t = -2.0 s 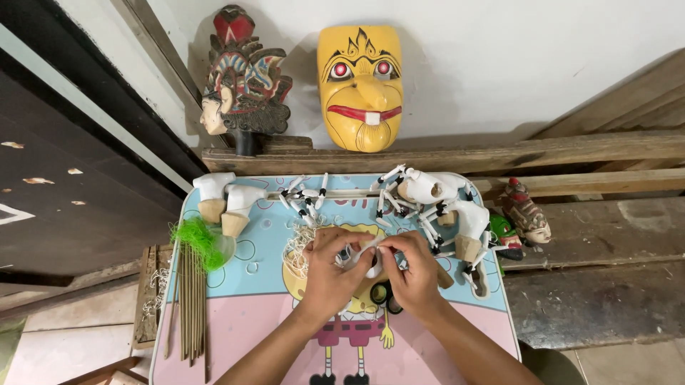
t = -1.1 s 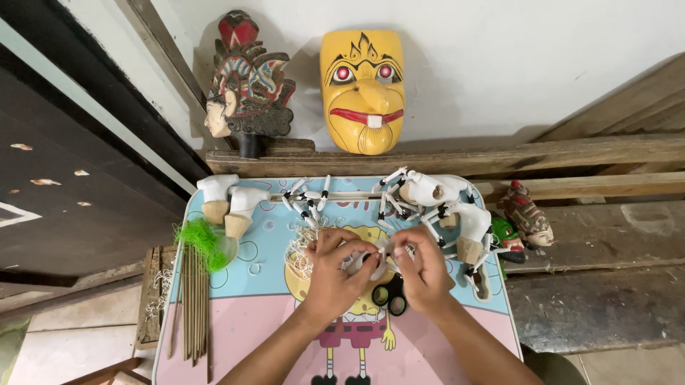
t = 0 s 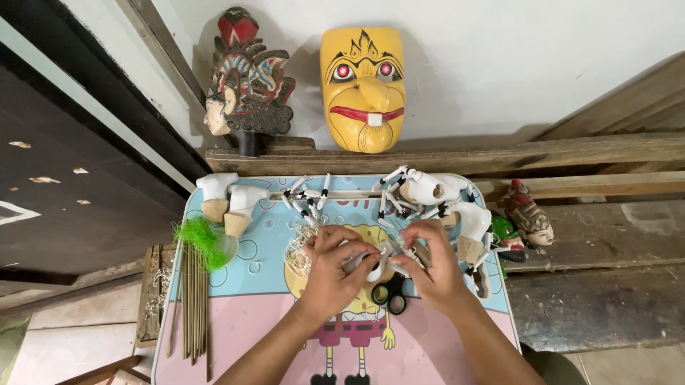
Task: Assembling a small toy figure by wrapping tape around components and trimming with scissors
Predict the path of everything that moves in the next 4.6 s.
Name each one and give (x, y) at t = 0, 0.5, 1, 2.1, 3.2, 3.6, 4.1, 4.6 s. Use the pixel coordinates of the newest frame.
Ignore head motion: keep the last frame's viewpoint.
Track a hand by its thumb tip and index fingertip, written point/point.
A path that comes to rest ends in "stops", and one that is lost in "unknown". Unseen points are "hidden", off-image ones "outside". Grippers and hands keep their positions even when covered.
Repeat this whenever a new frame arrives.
right hand: (395, 253)/(404, 236) (383, 261)/(384, 251) (385, 258)/(386, 253) (390, 258)/(391, 253) (403, 251)/(400, 245) (393, 256)/(389, 246) (399, 252)/(394, 250) (391, 262)/(389, 228)

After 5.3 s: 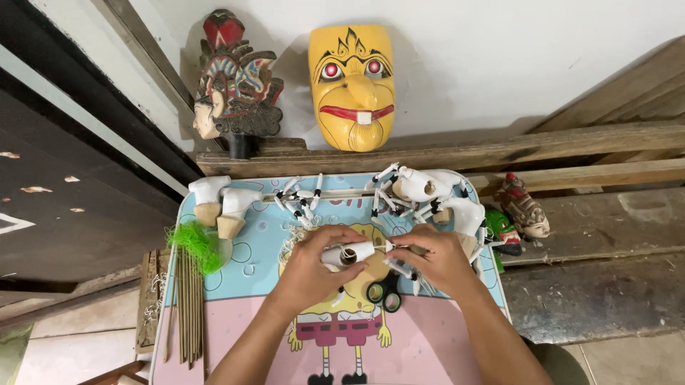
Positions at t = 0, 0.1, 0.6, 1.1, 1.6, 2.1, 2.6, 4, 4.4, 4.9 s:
white and black jointed puppet arm: (398, 267) (401, 268) (391, 274) (386, 274) (383, 271) (406, 276) (390, 275) (392, 265) (390, 265) hidden
left hand: (364, 268)/(355, 236) (358, 263)/(355, 236) (356, 263)/(358, 239) (357, 265)/(361, 244) (359, 265)/(366, 245) (362, 271)/(365, 246) (348, 266)/(358, 240) (375, 254)/(370, 250) stops
right hand: (389, 255)/(389, 240) (391, 250)/(388, 240) (394, 247)/(386, 242) (383, 260)/(375, 247) (395, 253)/(392, 255) (415, 251)/(409, 262) (408, 253)/(403, 258) (412, 243)/(411, 244) (404, 241)/(405, 239) (375, 257)/(368, 242)

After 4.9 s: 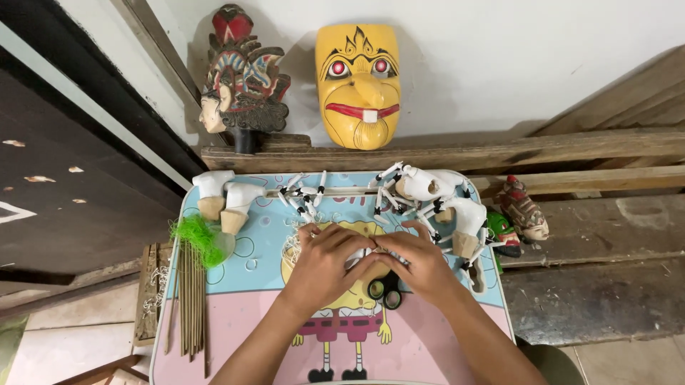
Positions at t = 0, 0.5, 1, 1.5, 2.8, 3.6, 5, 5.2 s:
right hand: (377, 255)/(371, 239) (382, 258)/(382, 258) (390, 260)/(402, 273) (390, 261)/(401, 277) (389, 246)/(384, 245) (392, 245)/(387, 242) (397, 248)/(389, 237) (397, 249)/(389, 237)

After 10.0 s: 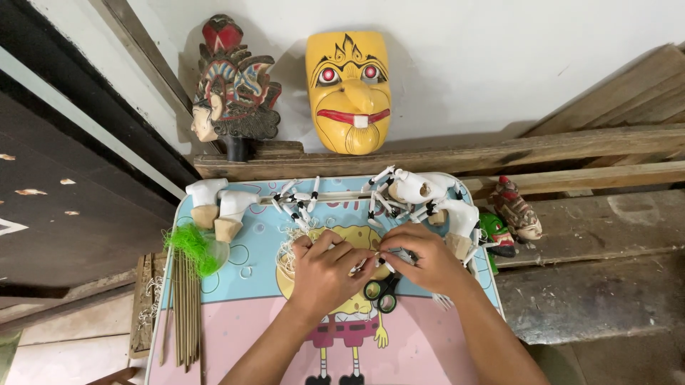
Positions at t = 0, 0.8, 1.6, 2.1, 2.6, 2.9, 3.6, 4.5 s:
thin white string: hidden hidden hidden hidden hidden (380, 253) hidden (387, 241)
left hand: (366, 251)/(369, 258) (374, 249)/(367, 259) (374, 250)/(365, 261) (374, 250)/(364, 262) (374, 250)/(365, 261) (376, 249)/(366, 261) (380, 254)/(374, 256) (385, 258)/(384, 244)
right hand: (384, 252)/(380, 251) (384, 256)/(377, 250) (382, 258)/(378, 254) (381, 259)/(375, 254) (379, 258)/(374, 254) (387, 253)/(380, 248) (386, 256)/(383, 249) (394, 241)/(394, 236)

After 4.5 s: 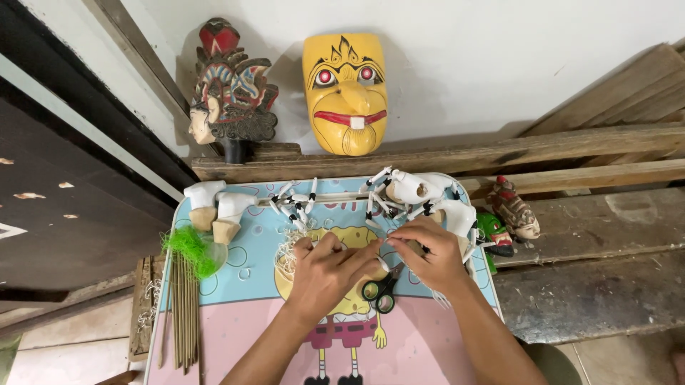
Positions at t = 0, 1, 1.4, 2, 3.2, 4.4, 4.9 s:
white and black jointed puppet arm: (383, 265) (377, 267) (378, 273) (376, 271) stops
black-handled scissors: (381, 292) (381, 292) (381, 292) (381, 292) (402, 304) (399, 293) (396, 287)
thin white string: (383, 241) (381, 245) (373, 252) (368, 251) hidden (369, 250) (372, 252)
left hand: (381, 258)/(380, 244) (372, 249)/(373, 246) (383, 263)/(376, 245) (364, 248)/(363, 256) (361, 248)/(358, 261) stops
right hand: (390, 241)/(390, 236) (385, 249)/(384, 241) (385, 249)/(384, 241) (387, 261)/(381, 240) (412, 313)/(413, 298) (410, 301)/(399, 297) (398, 304)/(395, 292)

